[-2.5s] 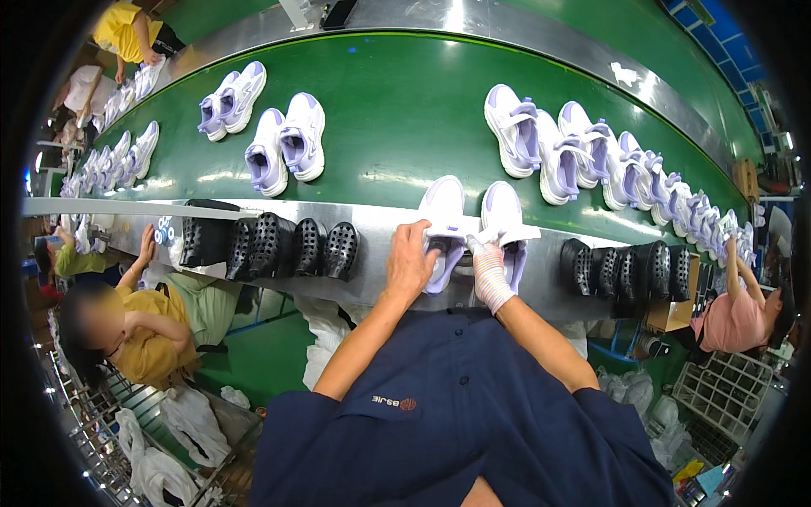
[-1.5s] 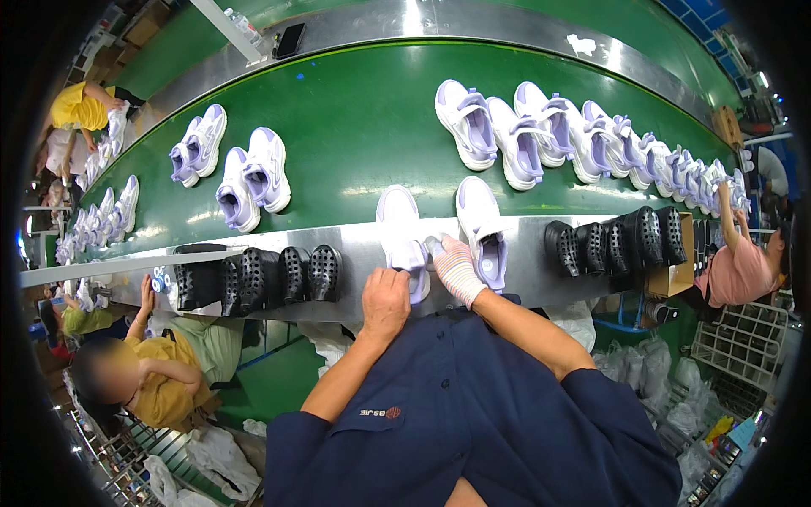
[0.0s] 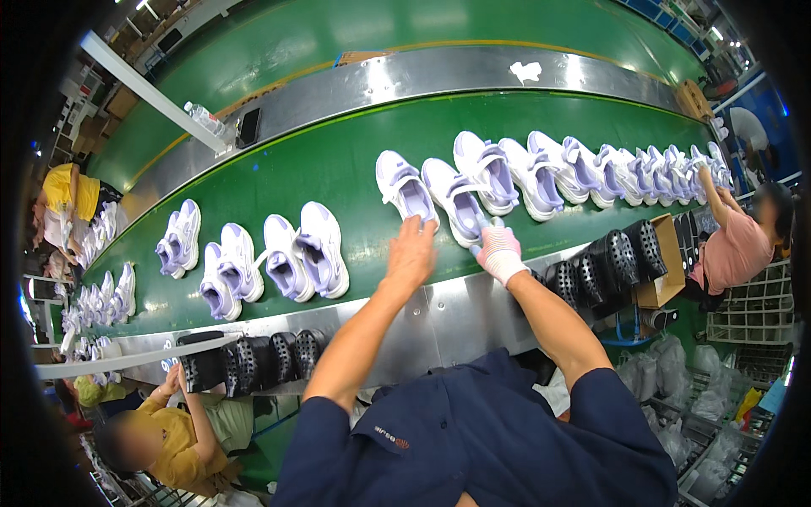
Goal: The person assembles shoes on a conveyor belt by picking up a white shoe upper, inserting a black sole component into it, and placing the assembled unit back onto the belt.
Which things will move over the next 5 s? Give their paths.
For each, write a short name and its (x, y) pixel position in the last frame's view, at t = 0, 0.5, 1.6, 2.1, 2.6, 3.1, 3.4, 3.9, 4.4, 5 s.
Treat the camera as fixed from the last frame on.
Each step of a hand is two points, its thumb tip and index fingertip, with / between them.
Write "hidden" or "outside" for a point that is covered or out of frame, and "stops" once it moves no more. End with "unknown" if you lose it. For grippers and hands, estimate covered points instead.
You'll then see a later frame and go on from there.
white and lavender sneaker: (405, 190) (403, 290) (398, 320) (420, 327) (426, 319) stops
white and lavender sneaker: (456, 203) (442, 278) (441, 295) (441, 295) (441, 295) (441, 295) (441, 295) (457, 294) (483, 282) (481, 280)
black perforated shoe insert: hidden hidden hidden (634, 264) (634, 260) (526, 335) (511, 339) (485, 326) (486, 307) (487, 287)
left hand: (433, 250)/(432, 224) (425, 334)/(427, 322) (415, 348)/(415, 332) (426, 363)/(432, 347) (490, 349)/(490, 321) (517, 324)/(512, 269) (500, 335)/(498, 286) (457, 299)/(462, 291) (479, 290)/(477, 281) (481, 296)/(465, 290)
right hand: (478, 247)/(482, 227) (465, 322)/(467, 316) (427, 401)/(427, 400) (615, 298)/(640, 296) (632, 292)/(651, 279) (530, 359)/(533, 346) (508, 367)/(517, 359) (498, 348)/(517, 346) (485, 306)/(489, 303) (493, 297)/(504, 293)

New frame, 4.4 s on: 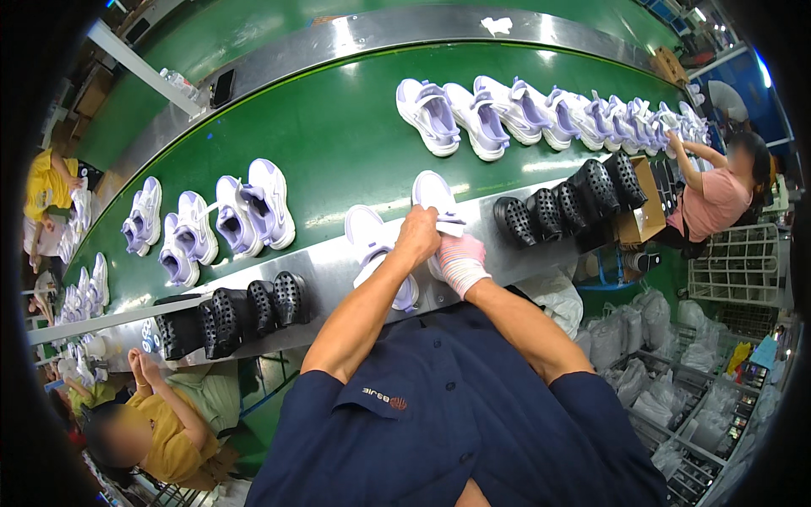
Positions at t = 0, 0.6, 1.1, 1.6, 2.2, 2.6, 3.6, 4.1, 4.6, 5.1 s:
white and lavender sneaker: (375, 251) (375, 251) (390, 244) (401, 241) (401, 241) (401, 241) (416, 237) (416, 245) (412, 242) (406, 248)
white and lavender sneaker: (438, 219) (437, 219) (438, 227) (458, 219) stops
black perforated shoe insert: hidden hidden (209, 332) (212, 334) (206, 330) (369, 300) hidden hidden hidden hidden
left hand: (435, 228)/(433, 219) (438, 235)/(420, 229) (406, 270)/(387, 249) (235, 346)/(216, 352) (229, 358)/(207, 359) (337, 284)/(327, 263) (420, 231)/(411, 239) (408, 246)/(391, 221) (409, 271)/(392, 239) (390, 264)/(393, 245)
right hand: (441, 243)/(446, 240) (451, 236)/(462, 232) (449, 245)/(458, 233) (437, 282)/(441, 277) (398, 295)/(402, 280) (374, 306)/(361, 306) (432, 267)/(434, 266) (439, 266)/(450, 246) (426, 260)/(438, 250) (422, 251)/(397, 245)

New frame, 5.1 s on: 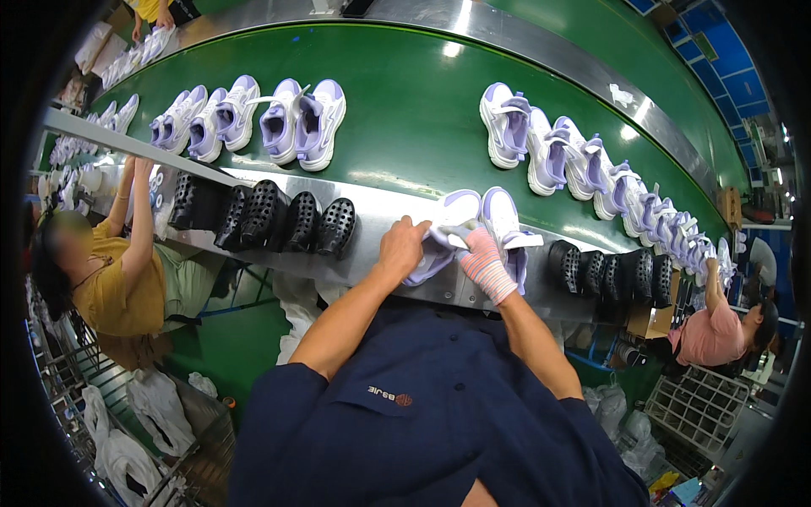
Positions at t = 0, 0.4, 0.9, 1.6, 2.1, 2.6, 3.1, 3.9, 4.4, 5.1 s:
white and lavender sneaker: (442, 234) (437, 232) (442, 230) (432, 256) (432, 275) (434, 285) (417, 233) stops
white and lavender sneaker: (506, 236) (506, 236) (506, 236) (506, 236) (506, 236) (506, 236) (515, 240) (508, 243) (497, 250) (490, 244)
left hand: (417, 241)/(428, 225) (417, 250)/(425, 218) (433, 271)/(439, 261) (396, 273)/(402, 234) (389, 269)/(417, 237) (396, 279)/(425, 249) (407, 272)/(392, 260) (476, 279)/(469, 268) (480, 243)/(472, 246) (497, 277)/(509, 268)
right hand: (456, 245)/(437, 227) (453, 233)/(452, 227) (469, 219)/(463, 234) (463, 274)/(460, 265) (443, 276)/(444, 271) (431, 281)/(442, 276) (504, 275)/(505, 272) (522, 271)/(529, 270) (503, 266)/(500, 253) (493, 275)/(490, 283)

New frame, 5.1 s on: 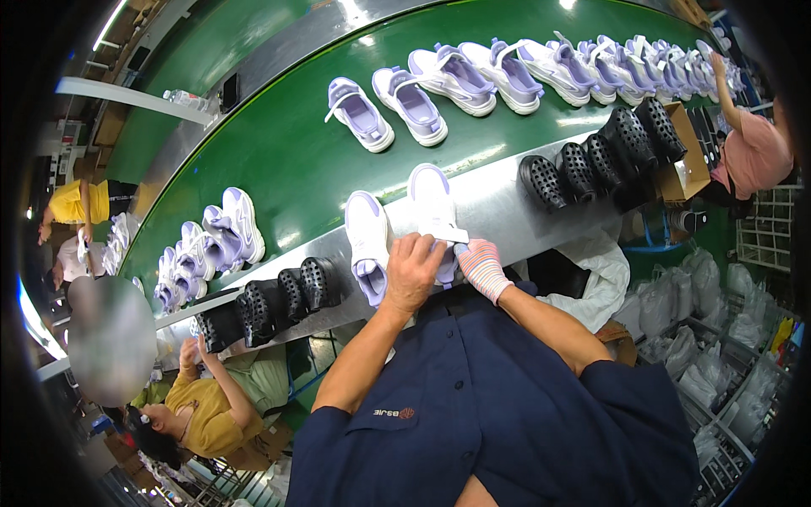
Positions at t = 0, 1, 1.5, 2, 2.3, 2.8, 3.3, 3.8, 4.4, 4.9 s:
white and lavender sneaker: (367, 245) (367, 245) (367, 245) (367, 245) (367, 245) (367, 245) (367, 245) (367, 245) (393, 230) (390, 232)
white and lavender sneaker: (435, 219) (433, 220) (429, 223) (430, 224) (433, 222) (436, 222) (438, 221) (453, 220) (455, 216) (425, 217)
left hand: (437, 257)/(442, 243) (435, 251)/(424, 257) (424, 247)/(430, 263) (423, 248)/(429, 260) (427, 247)/(432, 263) (432, 246)/(436, 258) (430, 245)/(436, 259) (452, 255)/(443, 256) (424, 278)/(418, 267) (447, 274)/(437, 257)
right hand: (455, 246)/(462, 253) (441, 267)/(444, 262) (431, 231)/(435, 239) (443, 241)/(446, 248) (432, 233)/(435, 240) (443, 215)/(446, 219) (452, 241)/(450, 244) (474, 237)/(482, 233) (476, 242)/(485, 231) (448, 235)/(454, 220)

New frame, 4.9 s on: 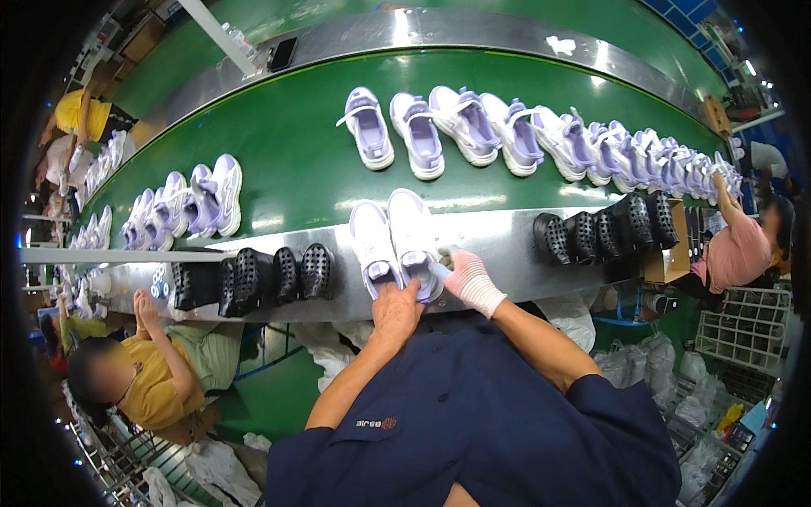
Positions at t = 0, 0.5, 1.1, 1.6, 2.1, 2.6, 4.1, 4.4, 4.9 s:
white and lavender sneaker: (375, 247) (293, 175) (272, 175) stops
white and lavender sneaker: (416, 243) (335, 168) (305, 168) stops
white and lavender sneaker: (369, 128) (369, 128) (366, 124) (391, 156) (417, 239) (439, 243) (439, 243) (439, 243) (429, 254)
white and lavender sneaker: (417, 136) (417, 136) (417, 136) (432, 149) (487, 220) (487, 220) (491, 227) (493, 228) (488, 232)
white and lavender sneaker: (464, 124) (464, 124) (460, 123) (489, 117) stops
white and lavender sneaker: (511, 133) (516, 132) (496, 118) (526, 128) stops
black perforated shoe insert: hidden hidden hidden hidden (645, 222) (642, 220) (503, 242) (502, 242) hidden
left hand: (420, 304)/(415, 285) (332, 213)/(321, 199) (406, 182)/(405, 150) (433, 188)/(418, 188) (451, 289)/(443, 268) (510, 264)/(510, 229) (494, 238)/(496, 225) (499, 251)/(481, 212) (430, 286)/(411, 281)
right hand: (432, 267)/(441, 254) (526, 173)/(530, 168) (494, 168)/(482, 144) (519, 168)/(529, 165) (634, 249)/(657, 247) (641, 252)/(661, 239) (505, 254)/(512, 249) (505, 246)/(516, 242) (497, 246)/(505, 243)

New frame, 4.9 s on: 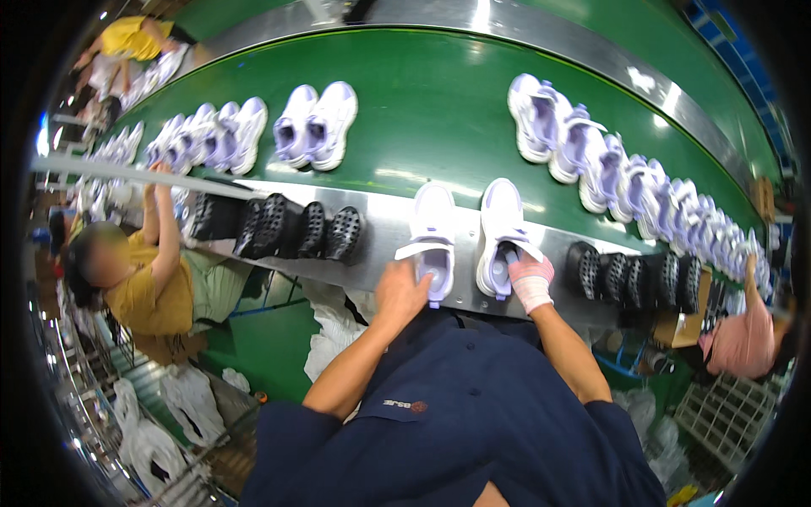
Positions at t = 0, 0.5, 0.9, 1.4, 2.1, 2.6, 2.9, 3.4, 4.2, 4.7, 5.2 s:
white and lavender sneaker: (432, 242) (469, 231) (469, 231) (469, 231) (479, 228) (470, 228) (471, 242) (474, 238) (483, 232) (426, 145) (387, 121)
white and lavender sneaker: (502, 236) (522, 237) (522, 237) (522, 237) (522, 237) (522, 237) (522, 237) (522, 237) (516, 246) (459, 162) (429, 132)
black perforated shoe insert: (248, 227) (248, 227) (227, 227) (438, 288) (495, 267) (489, 258) hidden hidden hidden hidden hidden
left hand: (428, 275)/(410, 265) (269, 260)/(259, 256) (238, 257)/(221, 255) (454, 262)/(455, 238) (497, 230)/(488, 220) (489, 224)/(476, 224) (487, 227)/(477, 228) (461, 250)/(452, 222) (490, 312)/(501, 285) (436, 202)/(435, 183) (535, 182)/(547, 152)
right hand: (507, 253)/(517, 251) (518, 286)/(528, 289) (474, 286)/(482, 284) (443, 308)/(439, 289) (505, 291)/(522, 294) (508, 279)/(512, 278) (485, 271)/(487, 267) (498, 266)/(508, 252) (508, 275)/(519, 262) (588, 237)/(605, 220) (590, 197)/(604, 174)

